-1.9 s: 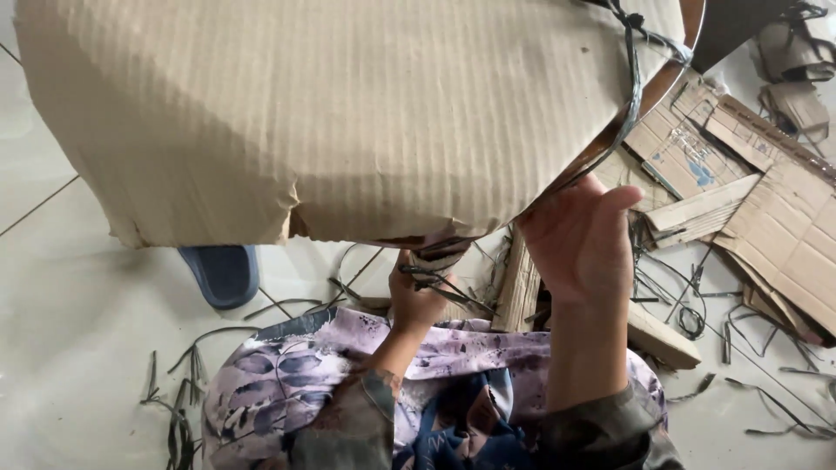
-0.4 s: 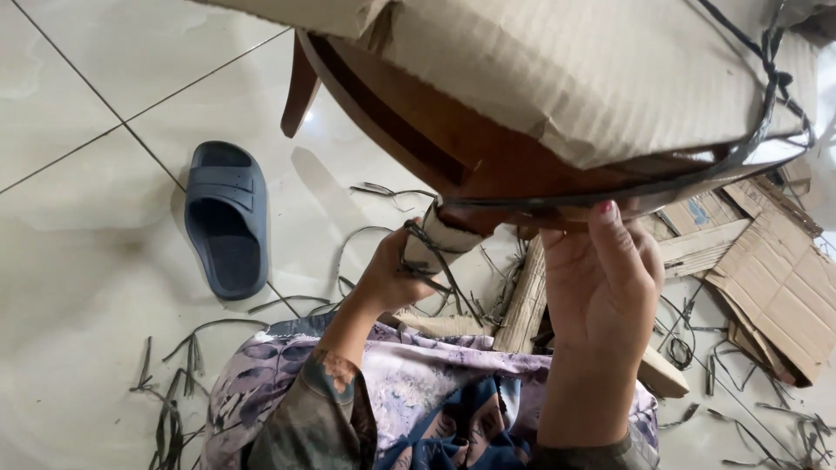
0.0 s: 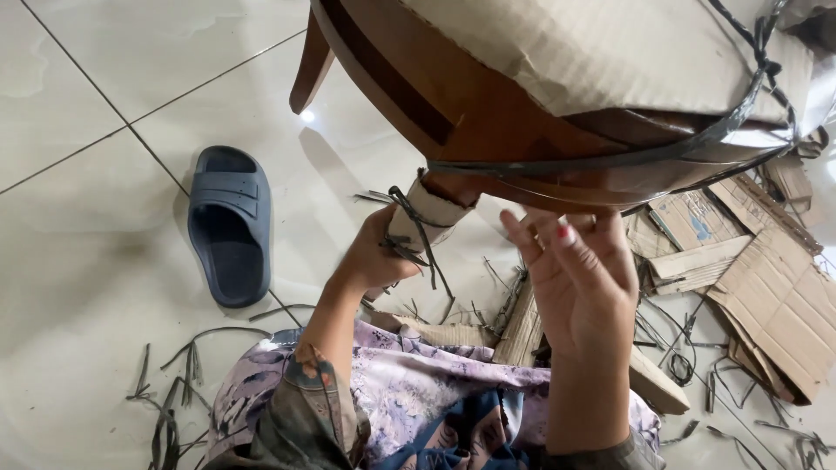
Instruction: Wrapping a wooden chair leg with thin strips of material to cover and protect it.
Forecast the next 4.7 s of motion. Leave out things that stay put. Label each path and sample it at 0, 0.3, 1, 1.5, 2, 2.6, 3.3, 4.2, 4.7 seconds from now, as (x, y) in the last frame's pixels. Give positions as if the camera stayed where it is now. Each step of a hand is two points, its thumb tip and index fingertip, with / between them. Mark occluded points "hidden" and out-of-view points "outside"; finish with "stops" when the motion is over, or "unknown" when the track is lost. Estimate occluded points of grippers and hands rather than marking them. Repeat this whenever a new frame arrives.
wooden chair partly wrapped in cardboard: (562, 98) (544, 90) (510, 101) (429, 122) (462, 142) (521, 120) (503, 45) (493, 38) (482, 75)
left hand: (413, 263)/(419, 228) (385, 253)/(388, 222) (407, 264)/(404, 244) (511, 397)/(505, 347) (584, 320)/(596, 306) (559, 293)/(562, 295) (389, 187)/(408, 246) (301, 122)/(359, 128) (400, 245)/(367, 226)
right hand: (563, 238)/(562, 203) (515, 318)/(504, 300) (472, 325)/(467, 313) (558, 244)/(587, 229) (570, 244)/(594, 232) (561, 256)/(583, 241) (476, 278)/(514, 268) (433, 288)/(469, 246) (510, 335)/(522, 315)

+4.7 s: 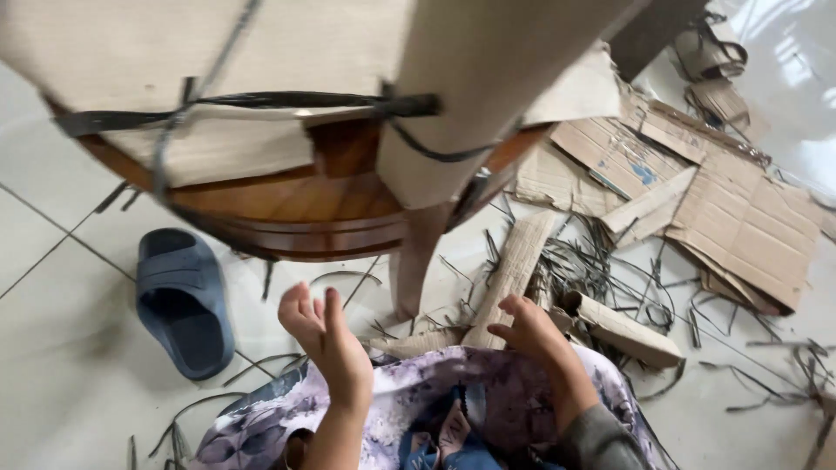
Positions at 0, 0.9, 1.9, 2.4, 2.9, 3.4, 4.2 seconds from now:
long corrugated cardboard strip: (515, 272) (525, 229) (440, 291) (416, 296) (420, 318) (422, 280) (441, 262)
left hand: (334, 296)/(305, 282) (485, 324)/(460, 303) (420, 310)/(415, 308) (390, 285)/(395, 281) (398, 302)/(401, 301) (387, 308)/(350, 260) (402, 437)/(389, 431)
right hand: (492, 332)/(501, 308) (494, 304)/(504, 289) (412, 326)/(418, 303) (417, 322)/(417, 302) (425, 338)/(425, 315) (431, 288)/(448, 271) (318, 339)/(316, 332)

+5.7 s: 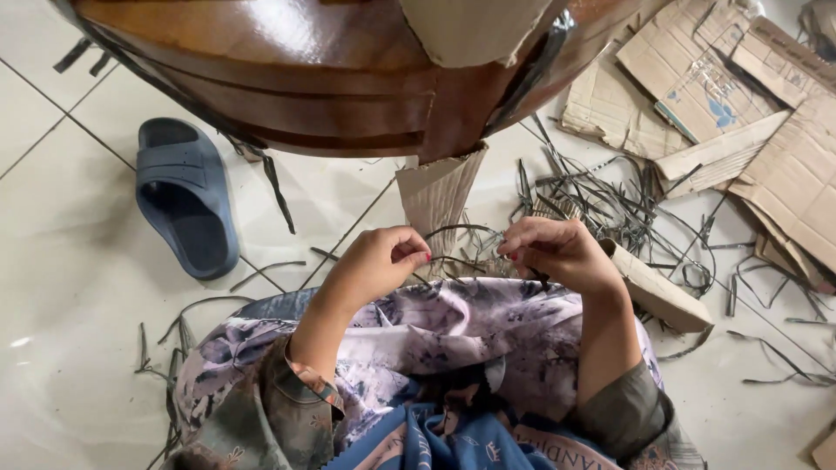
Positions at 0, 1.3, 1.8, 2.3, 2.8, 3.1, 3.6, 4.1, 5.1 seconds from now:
long corrugated cardboard strip: (436, 198) (436, 198) (436, 198) (436, 198) (444, 175) (458, 179) (453, 174) (428, 170) (409, 214)
black plastic tying strip: (464, 227) (504, 220) (506, 156) (473, 166) (464, 198) (471, 198) (486, 199) (454, 205) (448, 192)
left hand: (426, 262)/(427, 256) (352, 182)/(365, 190) (397, 169)/(418, 206) (392, 181)/(398, 188) (447, 206)/(461, 199) (454, 199)/(457, 184) (476, 218)/(480, 191) (452, 199)/(469, 178) (445, 191)/(446, 174)
right hand: (513, 254)/(509, 252) (650, 250)/(656, 237) (543, 147)/(532, 148) (516, 166)/(510, 159) (470, 184)/(480, 185) (472, 200)/(480, 188) (467, 250)/(470, 218) (470, 181)/(476, 173) (475, 197)/(459, 209)

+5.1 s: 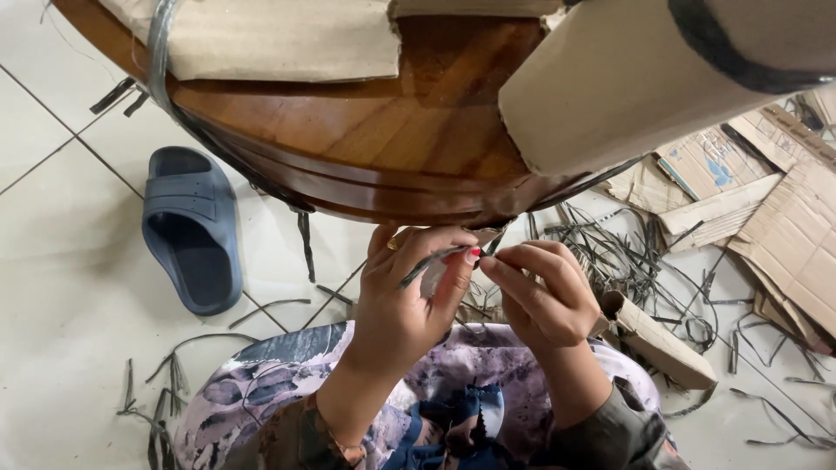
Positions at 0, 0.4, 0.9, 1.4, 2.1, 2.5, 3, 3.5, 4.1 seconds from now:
long corrugated cardboard strip: (436, 277) (460, 237) stops
black plastic tying strip: (473, 252) (463, 235) (474, 255) (471, 241) (487, 236) (486, 232) (510, 239) (513, 239) (506, 243)
left hand: (471, 253)/(475, 237) (451, 272)/(427, 244) (483, 285)/(477, 279) (460, 280)/(463, 297) (482, 276)/(500, 279) (477, 283)/(474, 268) (496, 267)/(507, 244) (493, 255)/(505, 239) (490, 266)/(509, 247)
right hand: (498, 257)/(481, 267) (511, 260)/(500, 254) (501, 267)/(498, 265) (519, 207)/(518, 223) (520, 233)/(522, 243) (510, 223)/(509, 210) (517, 241)/(518, 235) (539, 278)/(531, 268) (519, 242)/(520, 238)

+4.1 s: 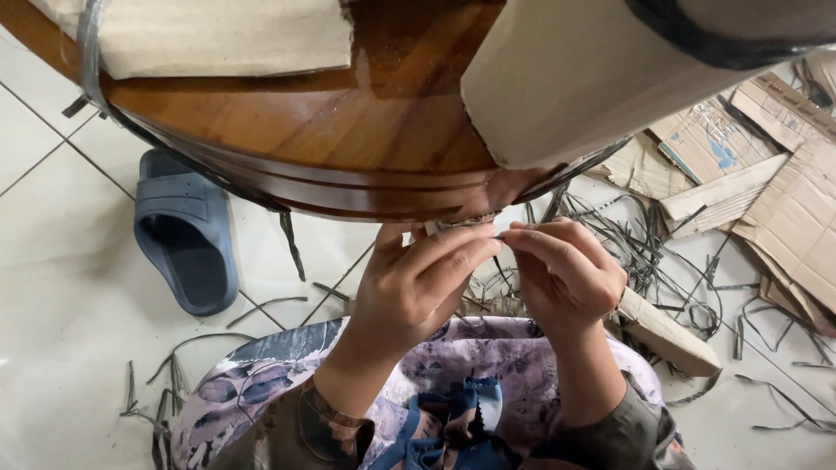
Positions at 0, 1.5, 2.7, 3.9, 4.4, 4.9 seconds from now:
black plastic tying strip: (499, 238) (482, 237) (476, 213) stops
black plastic tying strip: hidden hidden (566, 239) (482, 282) (520, 203) (454, 208)
left hand: (482, 262)/(500, 242) (475, 249)/(430, 258) (457, 392)/(464, 376) (447, 274)/(448, 272) (395, 223)/(386, 186) (413, 211)/(423, 202)
right hand: (512, 236)/(512, 232) (480, 241)/(484, 245) (551, 272)/(547, 269) (542, 304)/(535, 289) (556, 203)/(544, 196) (499, 216)/(494, 226)

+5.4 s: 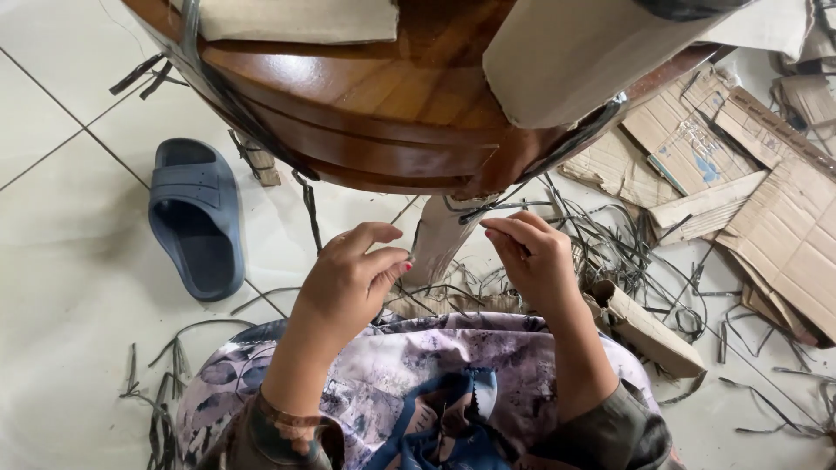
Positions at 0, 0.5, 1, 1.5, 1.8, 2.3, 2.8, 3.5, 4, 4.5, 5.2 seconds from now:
black plastic tying strip: (421, 242) (470, 241) (474, 246) (466, 255) (461, 242) (458, 256) (453, 257) (449, 236) (476, 234) (479, 232) (479, 250)
left hand: (407, 264)/(409, 260) (451, 287)/(453, 279) (453, 271)/(469, 260) (449, 254)/(463, 254) (456, 245)/(457, 232) (445, 248)/(458, 251) (436, 280)/(443, 280) (407, 250)/(431, 241) (458, 254)/(474, 249) (450, 249)/(468, 247) (473, 251)/(473, 241)
right hand: (489, 227)/(484, 223) (488, 247)/(479, 246) (476, 277)/(472, 273) (478, 261)/(470, 263) (468, 258)/(449, 262) (469, 256)/(463, 261) (472, 264)/(475, 253) (480, 217)/(491, 217) (489, 228)/(502, 224) (491, 232)/(498, 231) (500, 248)/(481, 239)

